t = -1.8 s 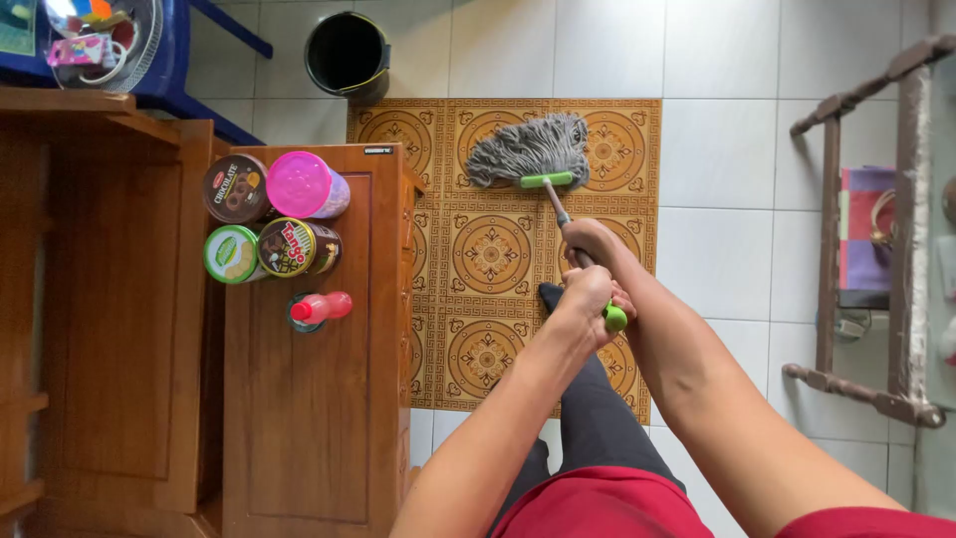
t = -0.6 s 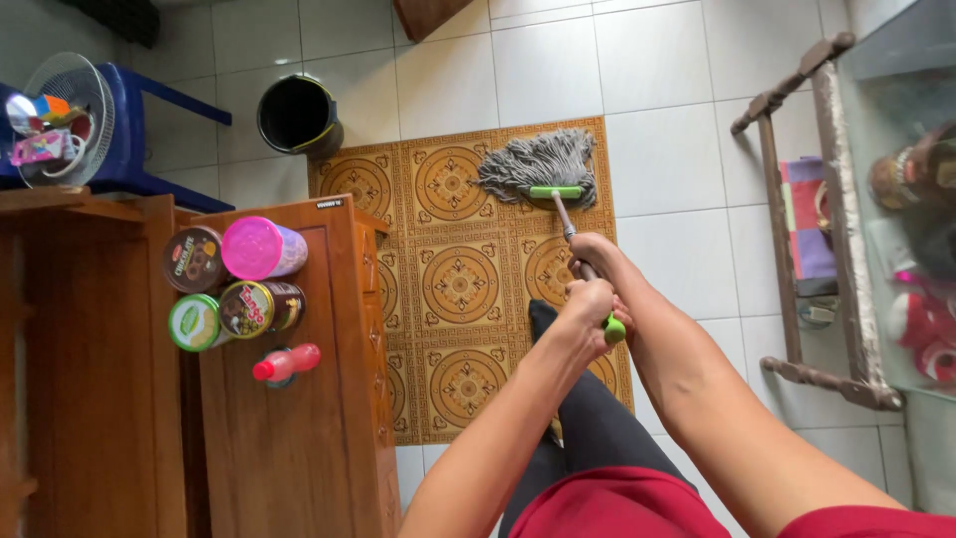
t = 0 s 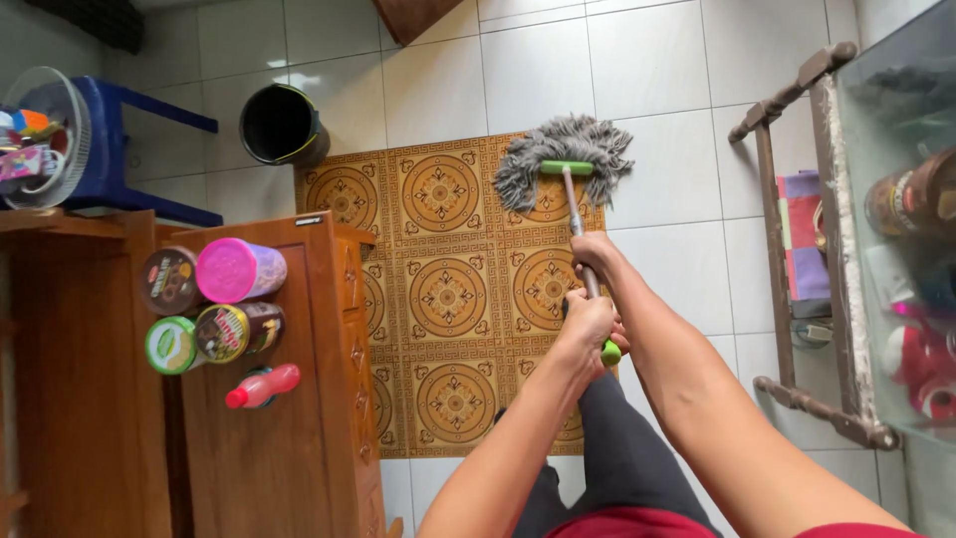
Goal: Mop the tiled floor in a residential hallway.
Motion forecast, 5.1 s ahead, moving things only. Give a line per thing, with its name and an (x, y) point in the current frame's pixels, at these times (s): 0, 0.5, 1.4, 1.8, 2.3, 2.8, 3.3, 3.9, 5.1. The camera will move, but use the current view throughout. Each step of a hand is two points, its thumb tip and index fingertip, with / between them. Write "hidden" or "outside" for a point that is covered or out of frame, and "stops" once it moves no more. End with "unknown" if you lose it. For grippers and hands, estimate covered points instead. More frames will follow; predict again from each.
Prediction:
grey string mop with green clamp and grip: (566, 169) (576, 123) (621, 167) (638, 110) (642, 214) (696, 111) (695, 79) (677, 96) (636, 57)
left hand: (610, 311)/(599, 294) (628, 252)/(616, 239) (668, 316)/(651, 296) (682, 263)/(663, 242) (682, 345)/(667, 325) (704, 267)/(685, 250) (698, 202)/(687, 191) (670, 180)/(671, 173) (633, 144)/(636, 135)
right hand: (573, 257)/(575, 251) (581, 224)/(587, 223) (615, 246)/(612, 255) (629, 207)/(622, 211) (631, 276)/(631, 279) (670, 211)/(662, 208) (657, 174)/(648, 177) (641, 162)/(635, 169) (603, 139)/(597, 140)

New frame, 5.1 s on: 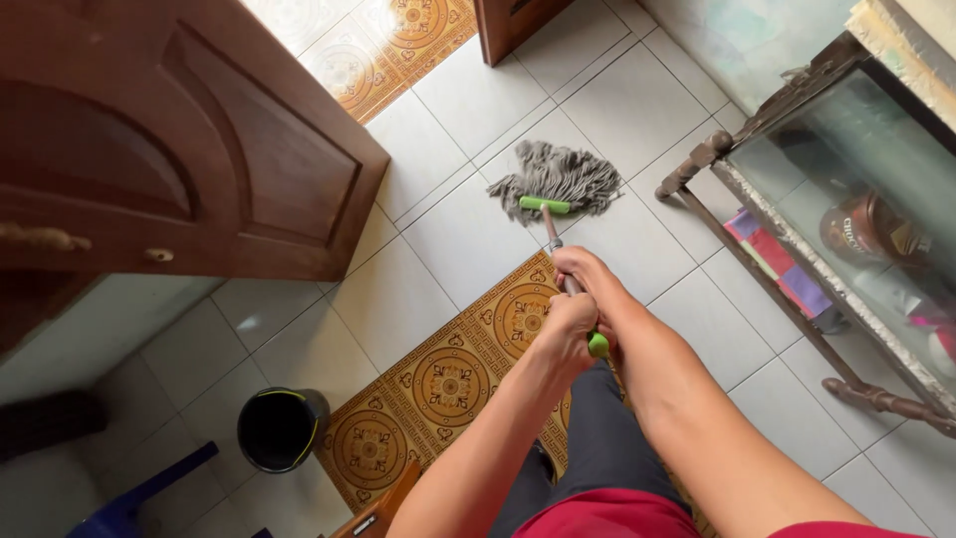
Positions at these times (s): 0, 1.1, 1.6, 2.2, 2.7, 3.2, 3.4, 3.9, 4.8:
grey string mop with green clamp and grip: (544, 205) (503, 156) (454, 237) (404, 110) (478, 170) (513, 144) (507, 76) (532, 116) (595, 42)
left hand: (594, 308)/(592, 297) (564, 260)/(554, 250) (516, 330)/(504, 317) (474, 194)/(466, 193) (552, 244)/(547, 237) (575, 243)/(566, 240) (569, 194)/(560, 185) (582, 214)/(575, 211) (612, 176)/(599, 172)
right hand: (557, 263)/(552, 266) (534, 225)/(531, 232) (495, 289)/(490, 286) (454, 176)/(452, 183) (517, 220)/(520, 222) (538, 211)/(539, 216) (536, 165)/(535, 163) (553, 188)/(553, 197) (594, 149)/(591, 149)

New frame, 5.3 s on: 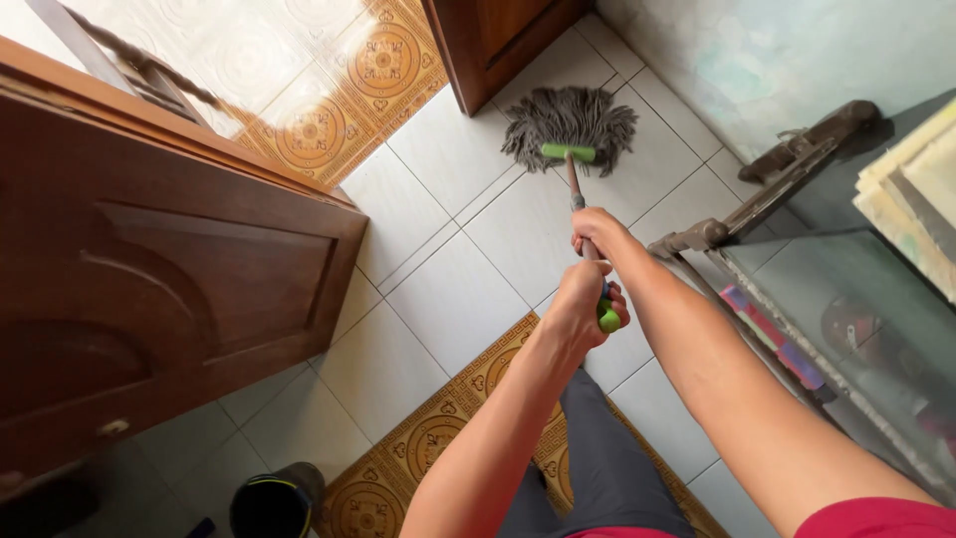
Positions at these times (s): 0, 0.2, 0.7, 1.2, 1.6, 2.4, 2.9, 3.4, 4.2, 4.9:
grey string mop with green clamp and grip: (569, 152) (575, 215) (584, 169) (615, 75) (607, 179) (633, 171) (646, 159) (613, 207) (641, 157) (625, 186)
left hand: (607, 269)/(606, 275) (610, 302)/(603, 301) (600, 262)/(599, 269) (612, 232)/(615, 224) (630, 305)/(633, 301) (632, 286)/(632, 291) (651, 300)/(645, 298) (632, 328)/(629, 338) (657, 274)/(657, 272) (652, 285)/(643, 279)
right hand: (578, 223)/(576, 231) (583, 262)/(578, 269) (571, 235)/(566, 240) (598, 186)/(592, 183) (595, 249)/(594, 249) (605, 239)/(603, 241) (622, 238)/(620, 245) (600, 267)/(597, 274) (621, 221)/(622, 227) (614, 239)/(616, 245)

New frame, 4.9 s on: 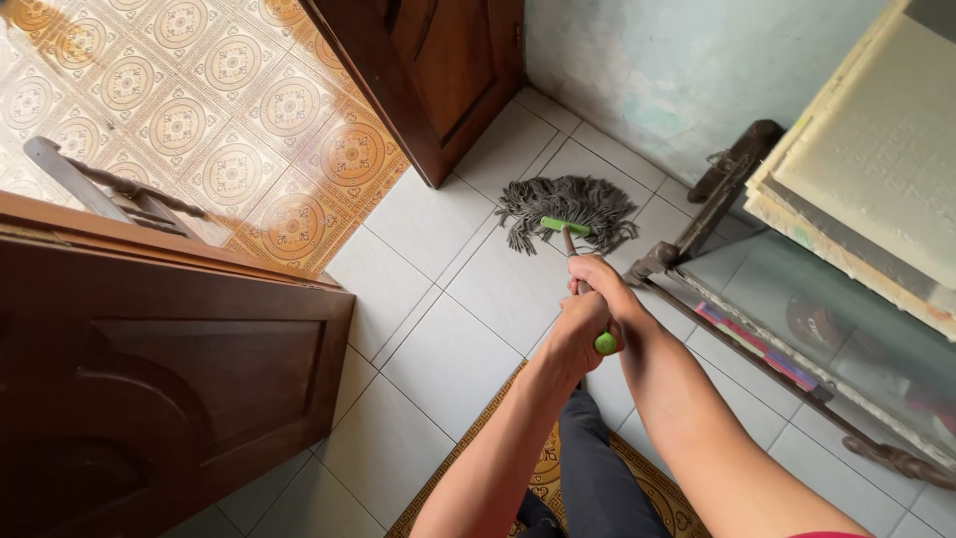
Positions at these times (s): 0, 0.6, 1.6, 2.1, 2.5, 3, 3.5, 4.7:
grey string mop with green clamp and grip: (565, 226) (571, 169) (611, 177) (599, 183) (621, 239) (635, 171) (641, 153) (617, 198)
left hand: (601, 307)/(595, 303) (611, 277)/(603, 280) (630, 309)/(618, 302) (617, 307)/(604, 304) (620, 335)/(610, 337) (615, 284)/(612, 277) (627, 249)/(622, 248) (615, 332)/(603, 319)
right hand: (573, 274)/(575, 279) (584, 233)/(584, 239) (606, 256)/(606, 261) (595, 260)/(597, 259) (605, 293)/(603, 296) (612, 251)/(611, 253) (623, 232)/(622, 235) (605, 279)/(607, 270)

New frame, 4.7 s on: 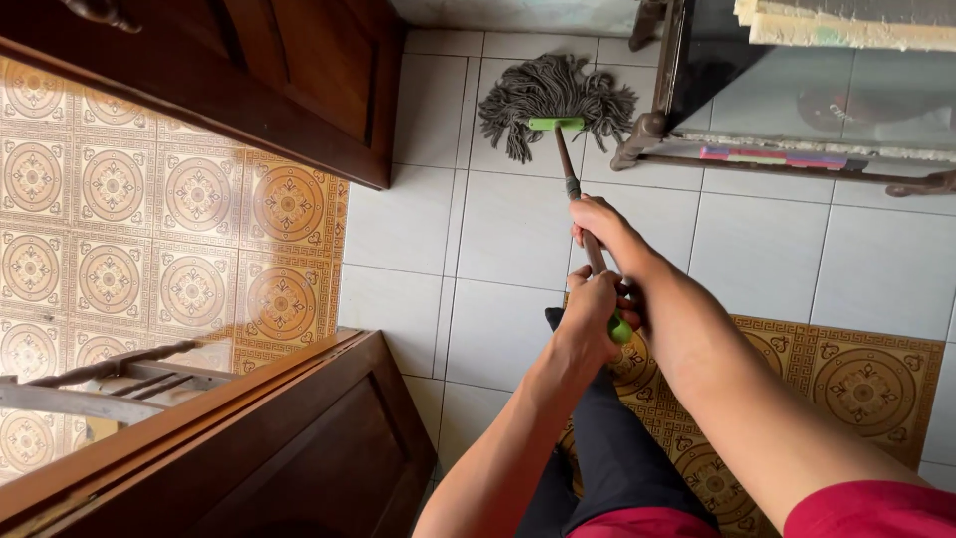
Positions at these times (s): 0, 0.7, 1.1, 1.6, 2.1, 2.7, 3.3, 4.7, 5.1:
grey string mop with green clamp and grip: (556, 124) (555, 261) (556, 156) (565, 225) (620, 282) (626, 127) (643, 206) (725, 253) (730, 286)
left hand: (614, 279)/(595, 266) (614, 372)/(606, 367) (587, 320)/(574, 305) (608, 361)/(598, 350) (643, 392)/(632, 394) (627, 284)/(615, 276) (668, 353)/(653, 343) (744, 387)/(746, 389) (746, 418)/(725, 408)
right hand: (578, 212)/(576, 200) (569, 309)/(570, 320) (561, 235)/(559, 240) (571, 289)/(578, 299) (621, 336)/(623, 350) (617, 209)/(613, 217) (645, 278)/(643, 284) (721, 315)/(724, 323) (716, 342)/(722, 357)

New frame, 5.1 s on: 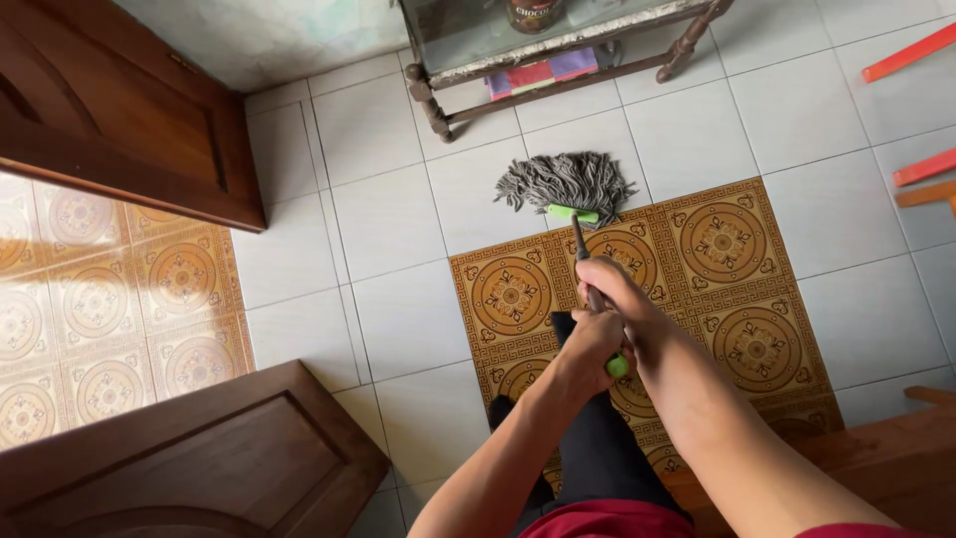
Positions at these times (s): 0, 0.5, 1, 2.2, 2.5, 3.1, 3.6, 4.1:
grey string mop with green clamp and grip: (574, 214) (561, 132) (568, 180) (565, 189) (594, 220) (616, 125) (651, 174) (678, 177)
left hand: (617, 321)/(601, 320) (610, 256)/(602, 253) (641, 293)/(630, 295) (663, 306)/(647, 313) (697, 329)/(681, 333) (698, 245)/(681, 251) (755, 268)/(744, 271) (756, 246)/(742, 248)
right hand: (579, 267)/(588, 278) (572, 210)/(572, 219) (604, 237)/(601, 262) (596, 259)/(598, 266) (623, 278)/(624, 288) (626, 211)/(623, 222) (662, 235)/(661, 246) (711, 224)/(704, 229)

